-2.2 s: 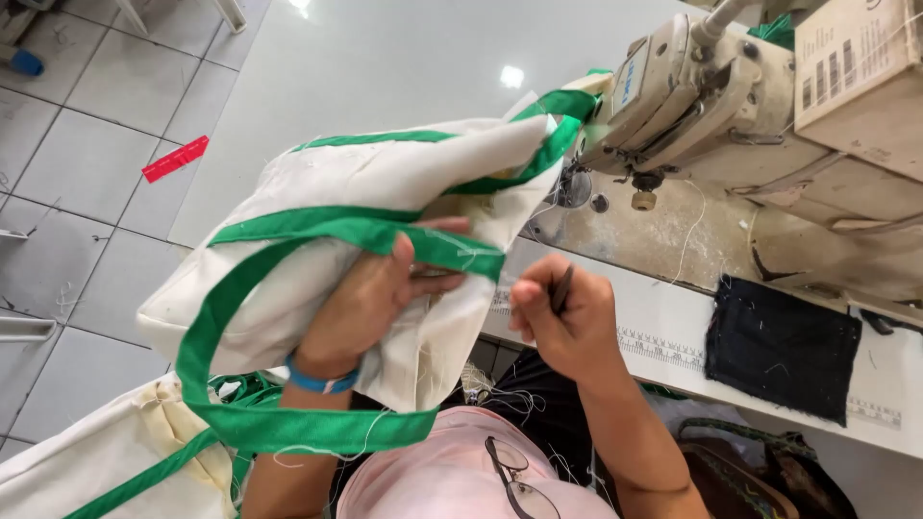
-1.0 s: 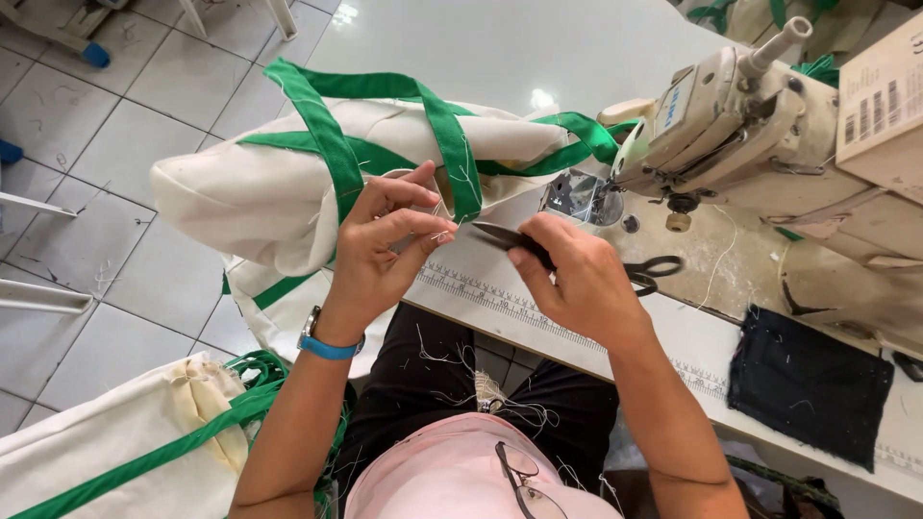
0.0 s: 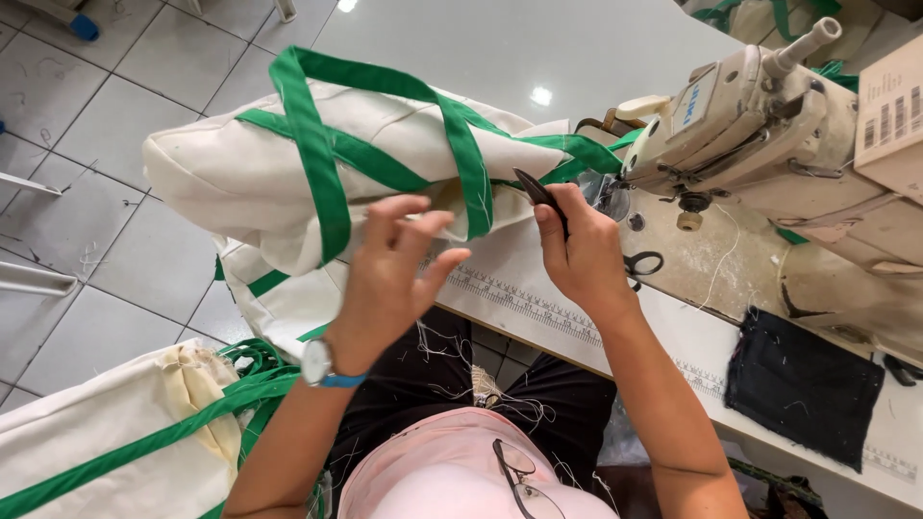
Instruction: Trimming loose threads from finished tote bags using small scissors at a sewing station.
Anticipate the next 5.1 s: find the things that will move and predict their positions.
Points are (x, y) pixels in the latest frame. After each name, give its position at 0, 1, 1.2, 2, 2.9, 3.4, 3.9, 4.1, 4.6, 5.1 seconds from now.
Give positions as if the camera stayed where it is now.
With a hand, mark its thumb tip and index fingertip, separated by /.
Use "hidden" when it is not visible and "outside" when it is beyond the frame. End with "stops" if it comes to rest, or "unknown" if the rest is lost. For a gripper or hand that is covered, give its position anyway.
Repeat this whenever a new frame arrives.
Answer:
white tote bag with green handles: (353, 159) (357, 147) (360, 144) (358, 142) (355, 144) (343, 149) (339, 160) (352, 155) (382, 201) (377, 199)
black scissors: (577, 235) (546, 241) (548, 248) (590, 274) (593, 266) (586, 264) (591, 265) (593, 266) (529, 281) (629, 324)
left hand: (463, 250)/(448, 212) (451, 233)/(447, 239) (451, 237)/(448, 241) (460, 232)/(465, 227) (406, 275)/(379, 265) (359, 269)/(350, 265) (354, 283)/(357, 274) (379, 284)/(381, 279) (433, 337)/(437, 344) (456, 327)/(396, 311)
right hand: (545, 206)/(536, 200) (486, 236)/(503, 230) (490, 238)/(498, 225) (532, 259)/(538, 250) (532, 251)/(548, 253) (530, 249)/(544, 247) (533, 244)/(546, 245) (532, 245)/(546, 244) (483, 290)/(490, 268) (576, 311)/(560, 294)

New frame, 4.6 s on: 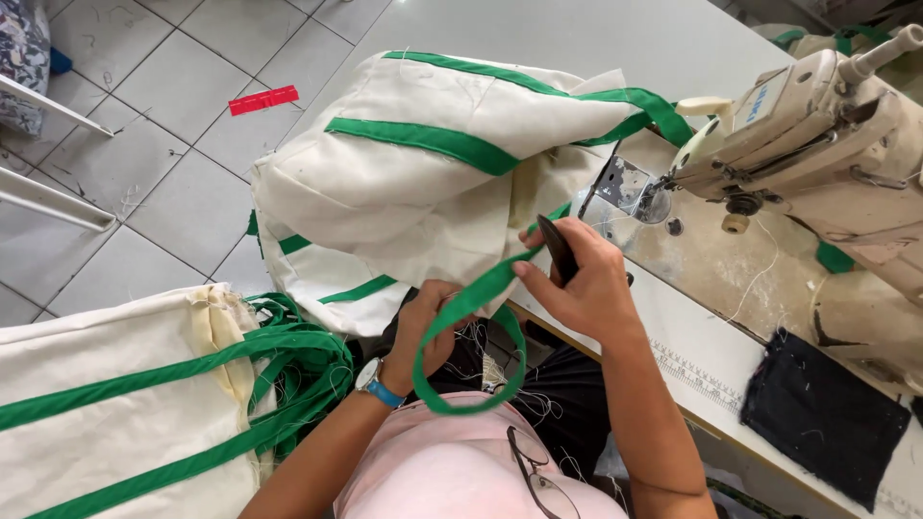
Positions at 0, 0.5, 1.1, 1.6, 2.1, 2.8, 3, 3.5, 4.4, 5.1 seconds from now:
white tote bag with green handles: (433, 166) (428, 165) (404, 116) (434, 91) (425, 95) (429, 98) (427, 97) (424, 111) (425, 132) (429, 117)
black scissors: (565, 262) (659, 319) (586, 219) (587, 204) (555, 181) (582, 140) (582, 170) (522, 195) (551, 223) (648, 353)
left hand: (461, 306)/(462, 314) (484, 302)/(428, 277) (396, 275)/(396, 271) (382, 179)/(384, 145) (452, 213)/(428, 162) (501, 139)/(491, 126) (459, 151)/(480, 133) (479, 107)/(467, 135) (456, 329)/(444, 346) (316, 269)/(353, 200)
right hand: (518, 265)/(529, 244) (608, 299)/(592, 283) (506, 167)/(510, 133) (521, 186)/(534, 167) (530, 140)/(520, 154) (563, 119)/(550, 145) (519, 168)/(549, 166) (477, 184)/(495, 183) (474, 184)/(478, 186) (584, 346)/(573, 327)

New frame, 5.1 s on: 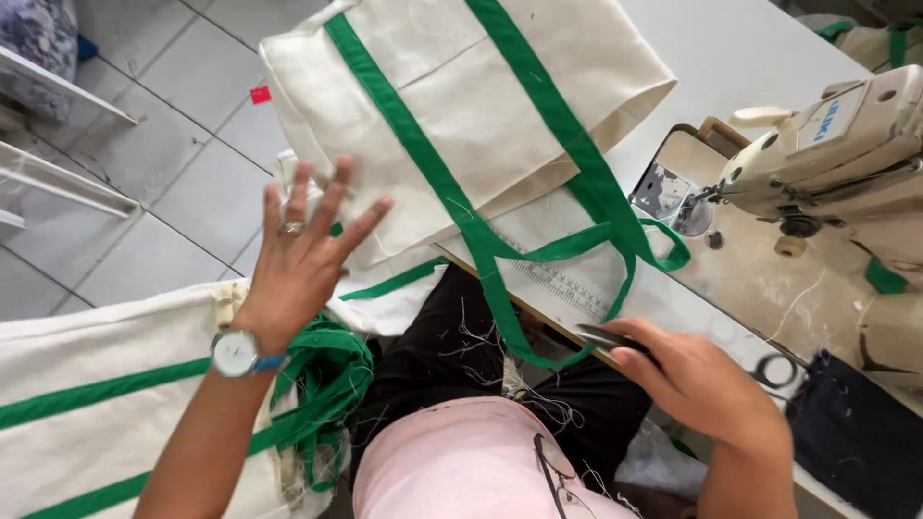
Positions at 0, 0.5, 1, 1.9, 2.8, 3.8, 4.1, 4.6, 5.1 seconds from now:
white tote bag with green handles: (461, 108) (463, 142) (467, 155) (467, 155) (474, 151) (479, 163) stops
black scissors: (685, 363) (696, 381) (569, 297) (574, 297) (580, 270) (569, 192) (567, 191) (562, 195) (496, 131)
left hand: (340, 262)/(381, 194) (415, 297)/(410, 294) (145, 248)/(133, 237) (162, 301)/(159, 306) (471, 127)/(450, 133) (405, 100)/(405, 69) (341, 44)/(344, 52) (397, 67)/(397, 74) (390, 65)/(394, 73)
right hand: (617, 354)/(604, 332) (657, 354)/(635, 350) (510, 283)/(506, 243) (523, 274)/(513, 243) (526, 256)/(515, 235) (515, 153)/(531, 116) (515, 150)/(530, 116) (509, 155)/(515, 132) (430, 107)/(451, 104)

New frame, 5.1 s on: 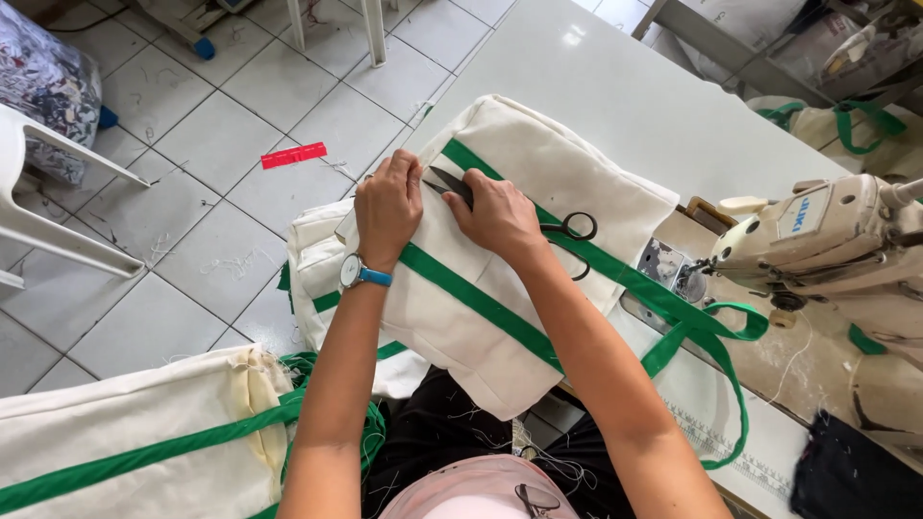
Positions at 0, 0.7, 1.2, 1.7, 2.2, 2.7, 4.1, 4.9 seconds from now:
black scissors: (508, 216) (543, 236) (549, 279) (558, 288) (589, 248) (600, 267) (596, 262) (529, 331)
left hand: (415, 164)/(418, 169) (371, 154)/(382, 160) (480, 165)/(484, 155) (514, 174)/(505, 181) (519, 182)/(512, 193) (496, 181)/(492, 186) (403, 306)/(398, 295) (420, 313)/(420, 313)
right hand: (449, 197)/(466, 193) (478, 216)/(488, 223) (488, 262)/(502, 253) (501, 265)/(513, 258) (535, 219)/(549, 223) (549, 228)/(553, 240) (547, 230)/(552, 242) (459, 325)/(476, 314)

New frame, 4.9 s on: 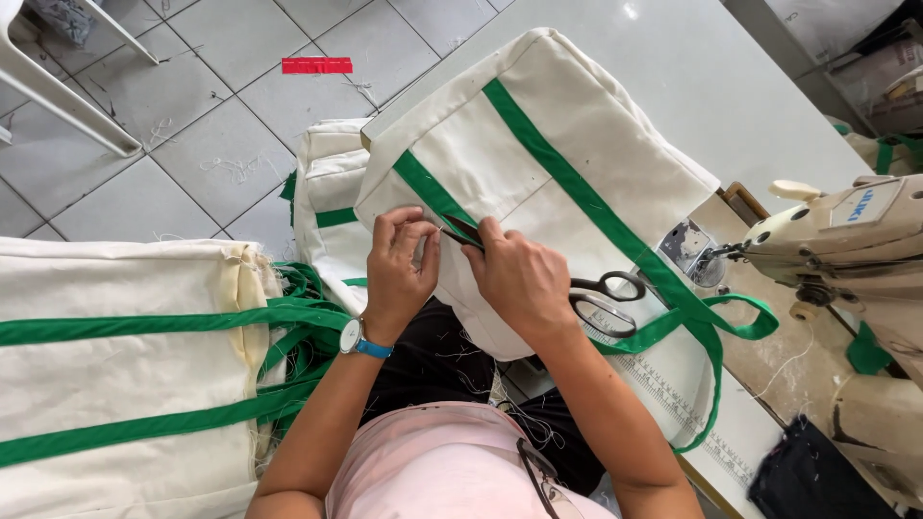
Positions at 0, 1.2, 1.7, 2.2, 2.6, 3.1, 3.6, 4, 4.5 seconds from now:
black scissors: (541, 272) (538, 262) (520, 254) (525, 249) (526, 242) (529, 244) (529, 244) (526, 246) (519, 236)
left hand: (435, 231)/(435, 230) (433, 220)/(427, 209) (417, 215)/(418, 216) (391, 208)/(393, 200) (394, 176)/(400, 172) (315, 174)/(309, 163) (387, 185)/(387, 184) (291, 167)/(288, 164) (370, 191)/(373, 187)
right hand: (471, 253)/(490, 246) (469, 244)/(489, 240) (455, 236)/(470, 230) (457, 223)/(474, 224) (466, 213)/(482, 222) (467, 213)/(482, 223) (467, 216)/(482, 225) (468, 215)/(483, 224) (448, 219)/(466, 215)

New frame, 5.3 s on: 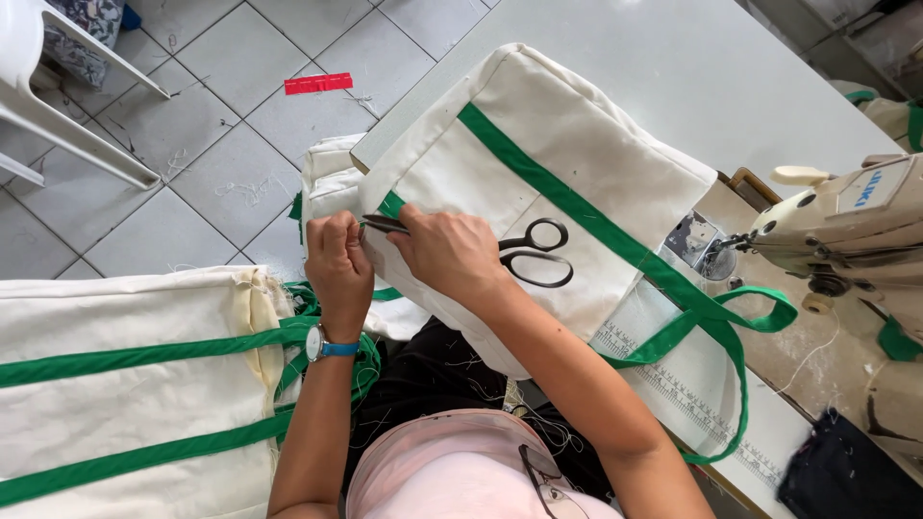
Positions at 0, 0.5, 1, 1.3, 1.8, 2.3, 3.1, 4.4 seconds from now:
white tote bag with green handles: (526, 202) (460, 199) (493, 165) (519, 139) (495, 191) (485, 195) (489, 194) (483, 190)
black scissors: (466, 239) (597, 294) (702, 337) (700, 322) (669, 343) (671, 327) (674, 327) (671, 313)
left hand: (352, 225)/(356, 223) (317, 140)/(287, 157) unknown
right hand: (398, 234)/(415, 233) (543, 270)/(551, 276) (670, 308)/(644, 316) (660, 279)/(656, 258) (615, 301)/(605, 288) (639, 276)/(625, 273) (644, 278)/(630, 278) (639, 260)/(640, 276)

